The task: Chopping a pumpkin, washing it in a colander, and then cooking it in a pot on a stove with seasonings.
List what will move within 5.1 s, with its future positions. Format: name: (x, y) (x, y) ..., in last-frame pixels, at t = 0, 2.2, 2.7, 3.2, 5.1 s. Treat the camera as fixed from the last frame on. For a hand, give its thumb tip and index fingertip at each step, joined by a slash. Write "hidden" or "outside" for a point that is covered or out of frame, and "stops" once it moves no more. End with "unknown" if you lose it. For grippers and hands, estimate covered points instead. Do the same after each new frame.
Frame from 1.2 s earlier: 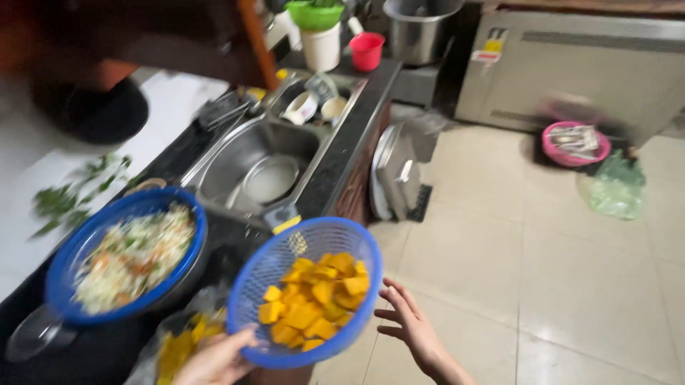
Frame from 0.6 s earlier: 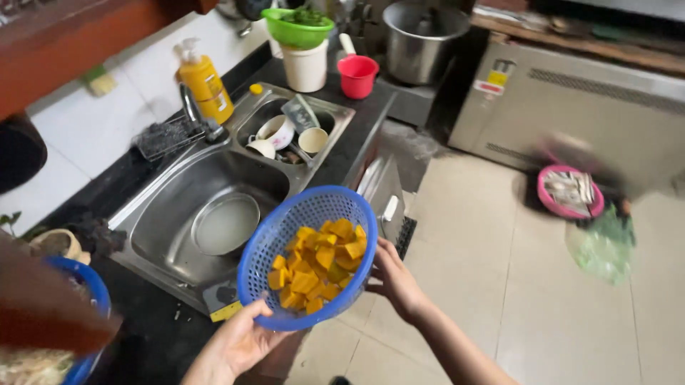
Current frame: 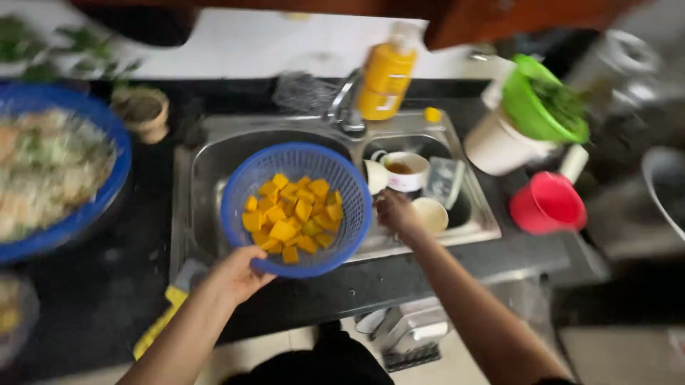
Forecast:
light blue plastic colander: (296, 210) (303, 176) (309, 172) (307, 177) (284, 175)
chopped pumpkin chunks: (292, 217) (314, 183) (317, 191) (296, 195) (287, 184)
left hand: (267, 250)/(265, 249) (317, 131)/(318, 141) (287, 145)/(290, 152) (229, 192)/(209, 203) (277, 201)/(237, 198)
right hand: (383, 191)/(380, 193) (341, 215)/(349, 204) (350, 214)/(349, 197) (342, 194)/(341, 188) (308, 180)/(292, 173)

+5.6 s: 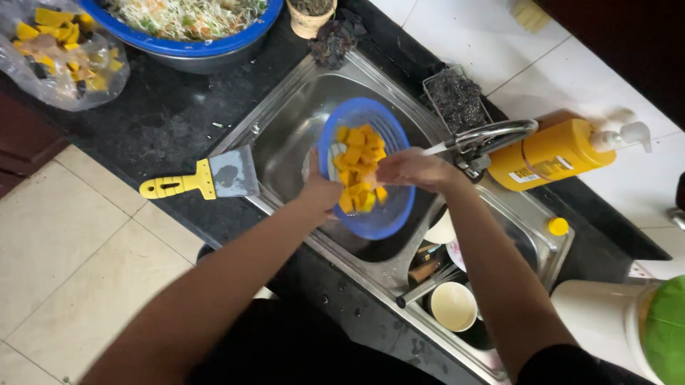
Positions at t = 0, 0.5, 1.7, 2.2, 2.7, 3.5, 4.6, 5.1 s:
light blue plastic colander: (366, 168) (364, 161) (351, 191) (366, 175) (392, 179) (355, 164) (324, 170) (321, 150)
chopped pumpkin chunks: (359, 167) (364, 170) (350, 198) (353, 192) (361, 194) (331, 173) (302, 171) (301, 143)
left hand: (350, 179)/(311, 150) (357, 179)/(311, 142) (330, 198)/(304, 156) (306, 156)/(324, 128) (260, 153)/(257, 125) (84, 314)/(103, 290) outside outside
right hand: (400, 175)/(382, 159) (396, 166)/(391, 159) (469, 186)/(469, 182) (423, 182)/(425, 156) (401, 243)/(414, 223) (364, 226)/(361, 213) (310, 205)/(313, 194) (296, 208)/(307, 192)

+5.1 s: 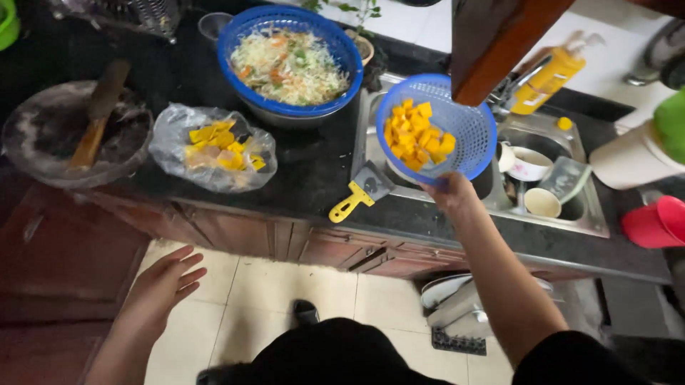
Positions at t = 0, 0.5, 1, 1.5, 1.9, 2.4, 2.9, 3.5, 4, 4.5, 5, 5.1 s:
light blue plastic colander: (436, 130) (437, 137) (419, 152) (431, 145) (406, 165) outside outside outside outside hidden outside outside
chopped pumpkin chunks: (416, 135) (418, 138) (409, 152) (416, 143) (388, 164) outside outside outside outside outside outside outside
left hand: (182, 267)/(192, 252) (174, 270)/(186, 260) (178, 271)/(188, 261) (171, 284)/(181, 271) (122, 328)/(132, 305) outside outside unknown
right hand: (439, 176)/(433, 166) (433, 191)/(428, 183) (423, 176)/(416, 175) (429, 181)/(421, 176) (427, 207)/(414, 194) outside outside outside outside unknown

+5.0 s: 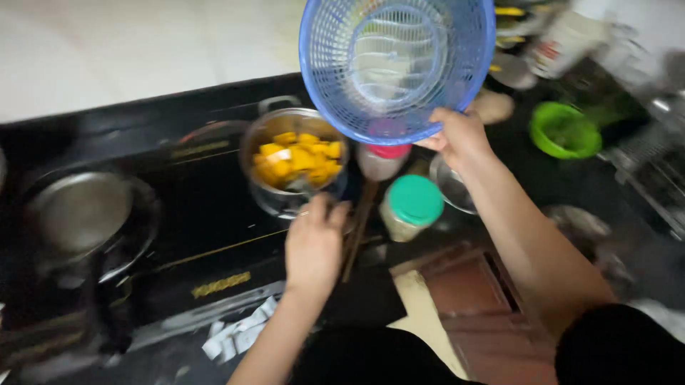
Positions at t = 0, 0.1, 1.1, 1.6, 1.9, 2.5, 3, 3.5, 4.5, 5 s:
light blue plastic colander: (396, 56) (430, 65) (599, 189) stops
metal ladle: (307, 189) (310, 190) (316, 212) (316, 212) (316, 212) (316, 212) (316, 212) (309, 199) (352, 148) (338, 149)
left hand: (340, 223)/(343, 203) (340, 227)/(343, 207) (319, 270)/(301, 221) (250, 325)/(234, 296) outside/(165, 364) outside outside (289, 345)/(291, 317) (316, 226)/(323, 231) (314, 221)/(321, 228)
right hand: (438, 120)/(438, 103) (461, 134)/(456, 124) (531, 219)/(534, 231) (357, 297)/(352, 297) (337, 270)/(334, 274) (336, 266)/(336, 279) (349, 280)/(357, 284) (325, 228)/(315, 215) (355, 124)/(357, 133) (356, 130)/(349, 136)

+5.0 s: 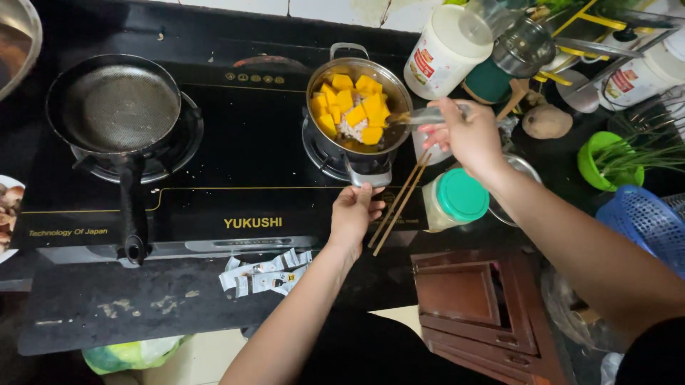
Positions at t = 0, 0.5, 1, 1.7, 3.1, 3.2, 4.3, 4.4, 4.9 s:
metal ladle: (412, 117) (396, 94) (416, 105) (396, 125) (401, 124) (383, 126) (413, 103) (414, 108) (530, 142)
left hand: (366, 184)/(370, 193) (359, 183)/(369, 190) (361, 183)/(367, 194) (367, 179)/(369, 194) (360, 184)/(362, 195) (361, 183)/(365, 196) (348, 182)/(351, 196) (348, 182)/(350, 196) (348, 192)/(348, 199)
right hand: (447, 101)/(433, 106) (409, 113)/(401, 99) (433, 88)/(430, 97) (420, 107)/(410, 117) (444, 147)/(426, 130) (418, 143)/(408, 137) (464, 151)/(454, 136) (460, 166)/(452, 148) (552, 197)/(544, 191)

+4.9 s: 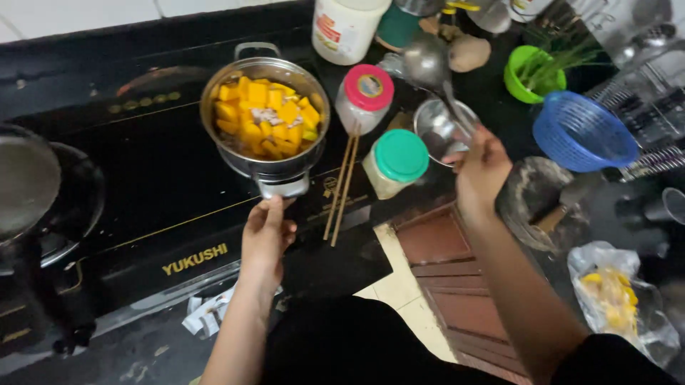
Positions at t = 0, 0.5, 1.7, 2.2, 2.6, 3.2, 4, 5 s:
metal ladle: (442, 86) (453, 135) hidden (440, 157) stops
clear plastic seasoning jar: (390, 171) (390, 171) (270, 221) (216, 251) (224, 248) (222, 229) (180, 192) (220, 193)
green jar lid: (400, 155) (400, 155) (316, 152) (122, 238) stops
small white plastic spoon: hidden hidden (275, 260) (219, 285) (196, 289) (240, 252) (324, 85) (277, 166)
left hand: (277, 197)/(281, 202) (311, 231)/(314, 224) (125, 261)/(201, 234) (49, 315)/(123, 260) (73, 312)/(101, 250) (84, 284)/(120, 238) (52, 253)/(113, 210) (94, 232)/(143, 200)
right hand: (477, 135)/(469, 130) (448, 145)/(472, 138) (343, 173)/(315, 122) (204, 251)/(197, 246) (211, 297)/(223, 279) (249, 255)/(246, 248) (348, 85)/(357, 86) (285, 169)/(280, 166)

